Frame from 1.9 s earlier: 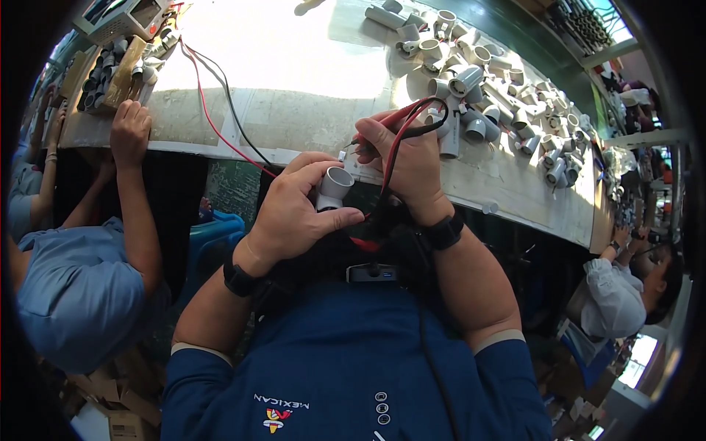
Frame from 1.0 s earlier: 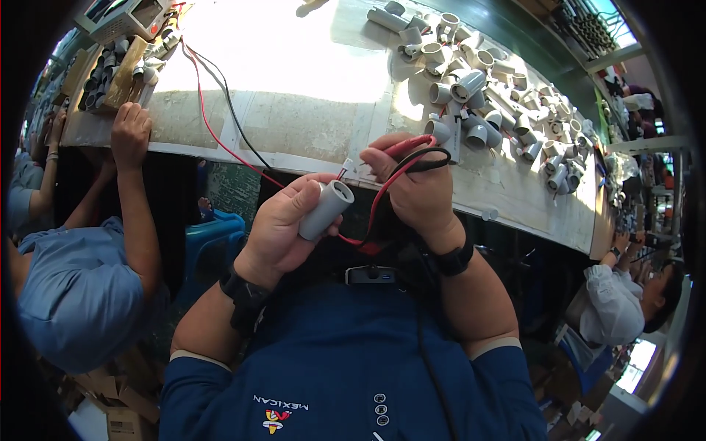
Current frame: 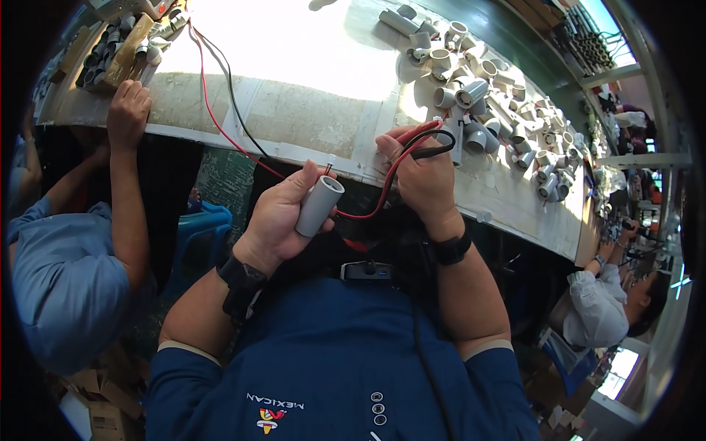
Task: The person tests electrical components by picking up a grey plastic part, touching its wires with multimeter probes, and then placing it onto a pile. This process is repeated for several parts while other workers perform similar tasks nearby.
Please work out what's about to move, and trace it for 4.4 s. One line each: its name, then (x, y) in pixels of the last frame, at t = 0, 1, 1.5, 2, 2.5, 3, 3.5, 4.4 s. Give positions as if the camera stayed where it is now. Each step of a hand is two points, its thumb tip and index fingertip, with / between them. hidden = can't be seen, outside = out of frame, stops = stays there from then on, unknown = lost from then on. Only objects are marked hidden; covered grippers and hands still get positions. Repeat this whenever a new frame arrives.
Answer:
red and black test probes: (417, 143) (413, 134) (374, 131) (394, 130) (402, 132) (354, 104) (373, 99) (373, 99)
grey plastic part with wires: (320, 205) (329, 204) (322, 207) (315, 209) (297, 74) (296, 51) (314, 54) hidden
bunch of grey plastic parts: hidden hidden hidden hidden (596, 97) (596, 97) (596, 97) (504, 36)
left hand: (309, 163)/(330, 177) (327, 168)/(338, 175) unknown
right hand: (379, 141)/(384, 142) (365, 135)/(370, 136) (333, 136)/(339, 139) (352, 129)/(357, 134) (375, 135)/(381, 137) (362, 115)/(367, 98) (550, 111)/(556, 99) (524, 37)/(521, 40)

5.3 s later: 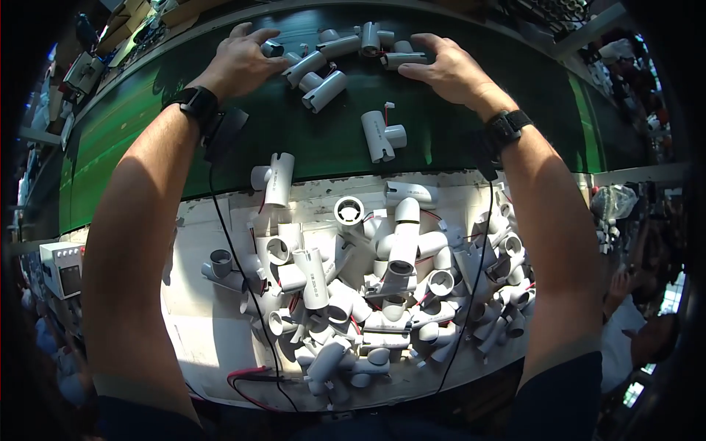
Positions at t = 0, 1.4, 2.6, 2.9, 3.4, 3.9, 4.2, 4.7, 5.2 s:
red and black test probes: (254, 374) (254, 374) (254, 374) (254, 374) (249, 353) (294, 401) (296, 428) (286, 410) (295, 413)
grey plastic part with wires: hidden hidden hidden (205, 368) (207, 362) (227, 381) (228, 398) (228, 398) (228, 387)
bunch of grey plastic parts: (342, 57) (275, 245) (303, 270) hidden hidden hidden hidden hidden hidden
left hand: (289, 59)/(277, 42) (267, 252)/(265, 192) (243, 218)/(252, 164) (220, 374)/(198, 354) (218, 369)/(197, 351) (237, 382)/(215, 368) (278, 416)/(275, 407) (274, 401)/(273, 396) (247, 378)/(232, 370)
right hand: (397, 73)/(408, 42) (369, 299)/(332, 225) (424, 291)/(432, 232) (359, 409)/(355, 392) (259, 351)/(264, 341) (283, 391)/(285, 383) (282, 420)/(281, 408) (288, 404)/(288, 400) (284, 403)/(282, 396)

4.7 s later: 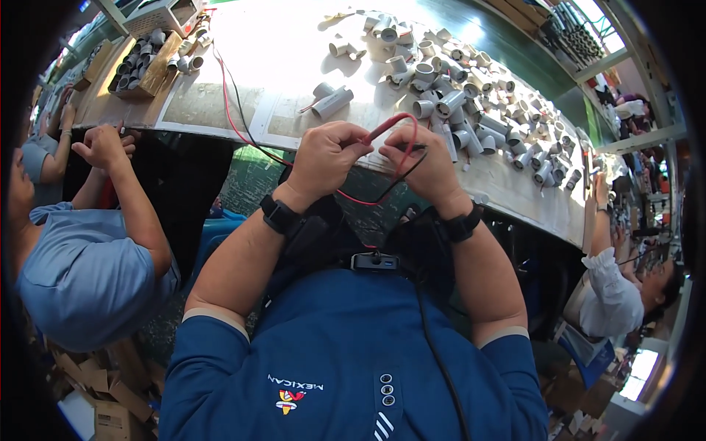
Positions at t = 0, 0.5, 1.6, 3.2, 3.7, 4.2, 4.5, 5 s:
red and black test probes: (392, 138) (403, 141) (365, 119) (355, 117) stops
grey plastic part with wires: (332, 101) (337, 96) (311, 142) hidden (314, 140) (314, 139) stops
left hand: (366, 146)/(366, 142) (347, 117)/(345, 94) (324, 150)/(306, 121) unknown
right hand: (383, 151)/(385, 145) (384, 143)/(386, 134) (341, 119)/(341, 113) (337, 123)/(331, 120) stops

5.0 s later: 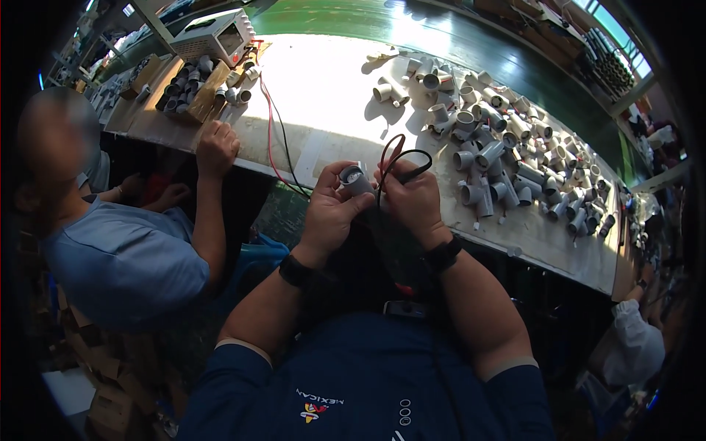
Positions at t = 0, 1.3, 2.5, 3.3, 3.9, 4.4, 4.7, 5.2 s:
red and black test probes: (398, 170) (428, 184) (447, 175) (408, 173) (397, 177) (382, 176) (375, 173) (372, 167)
grey plastic part with wires: (356, 182) (261, 102) hidden hidden hidden hidden hidden hidden
grey plastic part with wires: (388, 94) (388, 94) (376, 226) (369, 232) (371, 230) (355, 233) (351, 229) (348, 226)
left hand: (369, 198)/(357, 165) (348, 86)/(359, 65) (359, 209)/(385, 211) (362, 209)/(381, 220) (364, 204)/(381, 216) (351, 206)/(366, 206) (348, 199)/(365, 203) (349, 194)/(368, 200)
right hand: (380, 174)/(378, 170) (404, 185)/(405, 177) (421, 171)/(418, 165) (382, 178)/(381, 172) (376, 184)/(379, 180) (368, 184)/(371, 183) (363, 183)/(369, 180) (361, 181)/(369, 179)

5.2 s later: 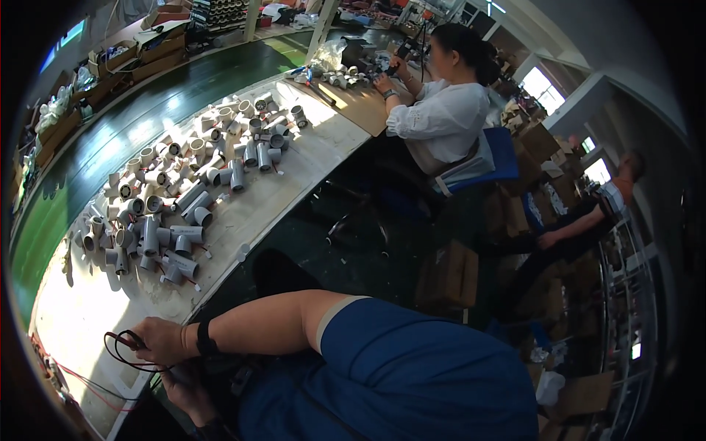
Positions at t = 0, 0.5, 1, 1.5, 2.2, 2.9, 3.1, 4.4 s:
red and black test probes: (132, 341) (145, 332) (150, 311) (154, 311) (158, 310) (148, 303) (149, 317) (142, 317)
grey plastic part with wires: (182, 377) (191, 364) (99, 396) (84, 398) (84, 398) (84, 398) (84, 398) hidden
grey plastic part with wires: hidden hidden (69, 260) (70, 265) (89, 297) (180, 386) (179, 385) (175, 384)
left hand: (156, 363)/(166, 349) (167, 357)/(172, 346) (84, 386)/(95, 397) (86, 276)/(71, 268) (92, 294)/(91, 281) (167, 361)/(179, 360) (168, 360)/(180, 360) (161, 355)/(171, 352)
right hand: (141, 356)/(141, 348) (145, 347)/(146, 343) (149, 323)/(144, 315) (151, 321)/(146, 314) (154, 322)/(149, 314) (144, 324)/(145, 324) (145, 332)/(145, 331) (140, 336)/(139, 336)

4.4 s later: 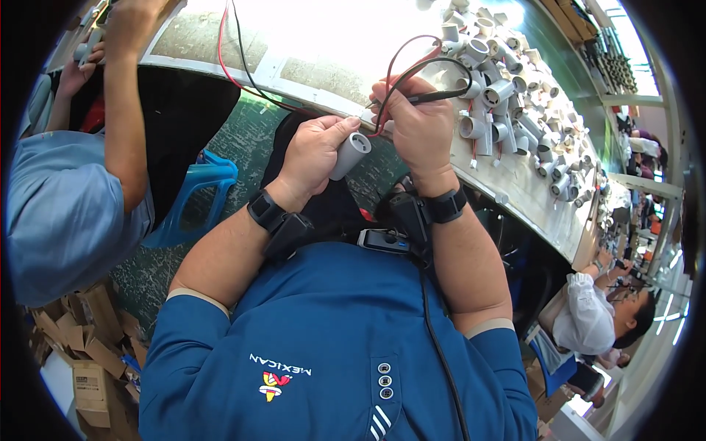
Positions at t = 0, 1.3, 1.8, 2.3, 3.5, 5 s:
red and black test probes: (413, 90) (380, 91) (383, 94) (385, 97) (431, 112) (418, 95)
grey plastic part with wires: (349, 155) (355, 157) (354, 154) (351, 158) outside hidden
grey plastic part with wires: outside outside outside outside outside (325, 136)
left hand: (353, 117)/(362, 130) (329, 107)/(349, 127) (332, 108)/(352, 125) (341, 124)/(354, 130) outside (292, 118)/(315, 120)
right hand: (382, 88)/(376, 84) (359, 95)/(358, 93) (359, 94)/(361, 92) (361, 98)/(364, 96) (406, 104)/(408, 103) (384, 88)/(381, 86)

